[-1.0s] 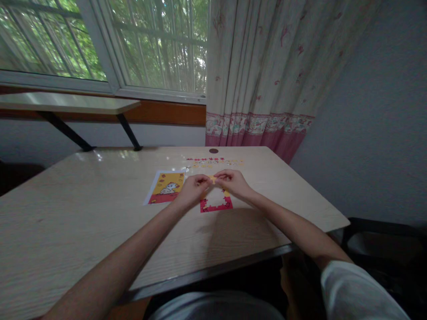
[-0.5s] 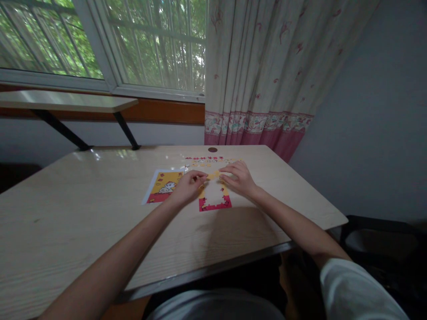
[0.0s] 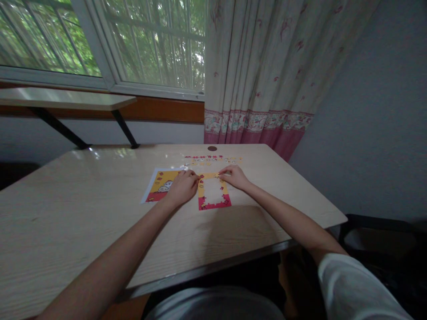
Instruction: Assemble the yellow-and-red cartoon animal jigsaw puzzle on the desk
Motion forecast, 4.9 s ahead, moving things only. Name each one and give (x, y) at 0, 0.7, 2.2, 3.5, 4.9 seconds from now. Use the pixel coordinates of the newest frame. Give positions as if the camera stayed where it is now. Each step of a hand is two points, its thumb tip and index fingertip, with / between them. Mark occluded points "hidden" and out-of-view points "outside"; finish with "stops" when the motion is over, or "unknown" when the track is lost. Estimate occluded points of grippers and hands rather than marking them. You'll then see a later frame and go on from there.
right hand: (220, 176)/(219, 175) (216, 177)/(216, 176) (220, 180)/(216, 178) (220, 180)/(217, 178) (196, 165)/(196, 164)

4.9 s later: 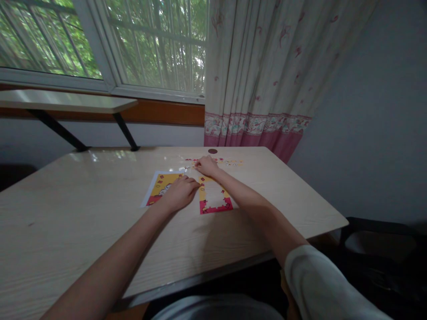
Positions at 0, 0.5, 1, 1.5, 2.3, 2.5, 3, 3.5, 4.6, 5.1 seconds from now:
yellow patterned jigsaw piece: (196, 166) (206, 170) (209, 182) (215, 173) hidden hidden hidden hidden hidden hidden
yellow jigsaw piece: hidden hidden hidden hidden hidden (222, 162) (223, 164) (212, 183) (205, 180) (219, 174)
left hand: (197, 188)/(201, 187) (196, 188)/(202, 187) (195, 189)/(201, 187) (196, 188)/(202, 187) (196, 188)/(202, 187) (196, 188)/(202, 187) (195, 188)/(202, 186) (200, 185)/(205, 185) (202, 178)/(202, 174) (198, 190)/(203, 190)
right hand: (196, 168)/(197, 167) (206, 172)/(205, 170) (210, 183)/(209, 181) (216, 174)/(215, 172) (226, 159)/(225, 158) (222, 163)/(222, 161) (224, 166)/(224, 165) (214, 188)/(213, 182) (210, 183)/(211, 182) (221, 174)/(221, 174)

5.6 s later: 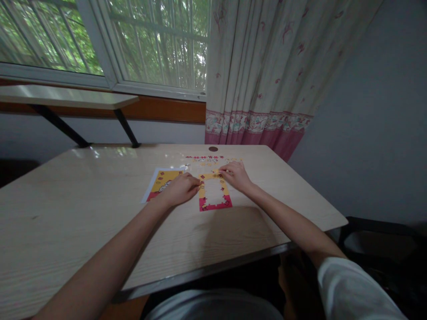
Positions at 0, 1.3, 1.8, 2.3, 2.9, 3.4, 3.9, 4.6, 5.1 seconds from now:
yellow jigsaw piece: (217, 172) (207, 180) (208, 179) hidden hidden hidden hidden hidden hidden
yellow patterned jigsaw piece: hidden hidden hidden hidden hidden hidden (239, 157) (229, 167) (208, 179)
left hand: (199, 187)/(202, 188) (200, 185)/(203, 183) (194, 182)/(199, 182) (196, 182)/(203, 179) (195, 185)/(204, 182) (195, 185)/(204, 182) (194, 185)/(201, 182) (196, 184)/(202, 181) (204, 182)/(206, 184)
right hand: (219, 172)/(219, 172) (210, 182)/(210, 182) (220, 178)/(216, 177) (223, 184)/(221, 177) (223, 185)/(221, 177) (223, 185)/(220, 177) (241, 159)/(238, 159) (229, 167)/(229, 167) (210, 180)/(210, 177)

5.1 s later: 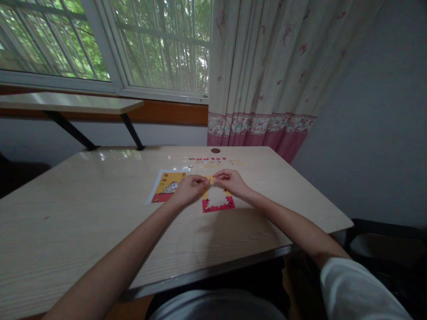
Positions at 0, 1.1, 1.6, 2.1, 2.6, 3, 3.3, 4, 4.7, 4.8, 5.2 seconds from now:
left hand: (208, 183)/(209, 186) (198, 185)/(202, 185) (198, 185)/(203, 185) (199, 186)/(205, 186) (200, 189)/(209, 187) (199, 188)/(208, 187) (202, 187)/(208, 186) (202, 190)/(211, 189) (197, 187)/(203, 187) stops
right hand: (213, 181)/(213, 178) (211, 186)/(212, 183) (211, 186)/(209, 184) (211, 188)/(210, 186) (210, 187)/(210, 185) (211, 188)/(209, 187) (225, 180)/(222, 175) (226, 189)/(222, 178) (225, 189)/(222, 177) (226, 185)/(222, 176) (245, 168)/(242, 164)

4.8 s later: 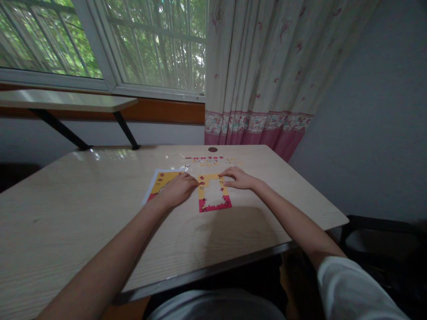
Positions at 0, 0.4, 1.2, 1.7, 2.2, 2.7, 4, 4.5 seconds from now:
yellow jigsaw piece: hidden hidden (204, 165) (203, 165) (210, 173) (210, 178) stops
left hand: (193, 186)/(200, 186) (193, 186)/(200, 186) (194, 187)/(201, 186) (195, 186)/(202, 186) (196, 186)/(201, 186) (209, 180)/(209, 183) (199, 186)/(206, 184) (198, 187)/(206, 184)
right hand: (224, 184)/(219, 176) (242, 167)/(240, 163) (234, 164)/(231, 162) (203, 166)/(204, 165) (212, 174)/(210, 171) (212, 180)/(210, 175) (213, 182)/(214, 179) (212, 182)/(211, 181)

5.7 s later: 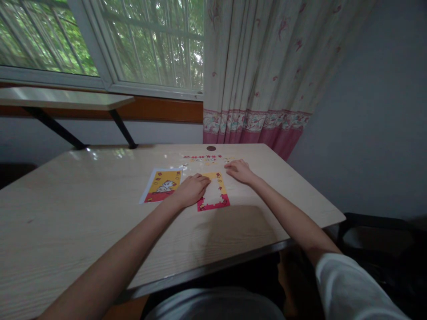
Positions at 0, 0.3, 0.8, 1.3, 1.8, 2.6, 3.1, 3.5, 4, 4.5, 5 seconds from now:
yellow jigsaw piece: hidden (241, 164) (240, 164) (242, 167) (213, 176) (211, 174) (221, 171) (218, 177) stops
left hand: (206, 186)/(211, 183) (206, 186)/(211, 185) (204, 186)/(212, 184) (203, 186)/(211, 185) (207, 178)/(209, 174) (205, 176)/(206, 173) (200, 178)/(203, 173) (201, 180)/(205, 178) (205, 184)/(213, 181) (205, 184)/(213, 181) (194, 182)/(197, 179)
right hand: (227, 171)/(225, 168) (241, 165)/(238, 161) (242, 167)/(239, 166) (243, 169)/(241, 168) (215, 176)/(215, 174) (214, 174)/(213, 174) (222, 170)/(221, 171) (219, 179)/(220, 179) stops

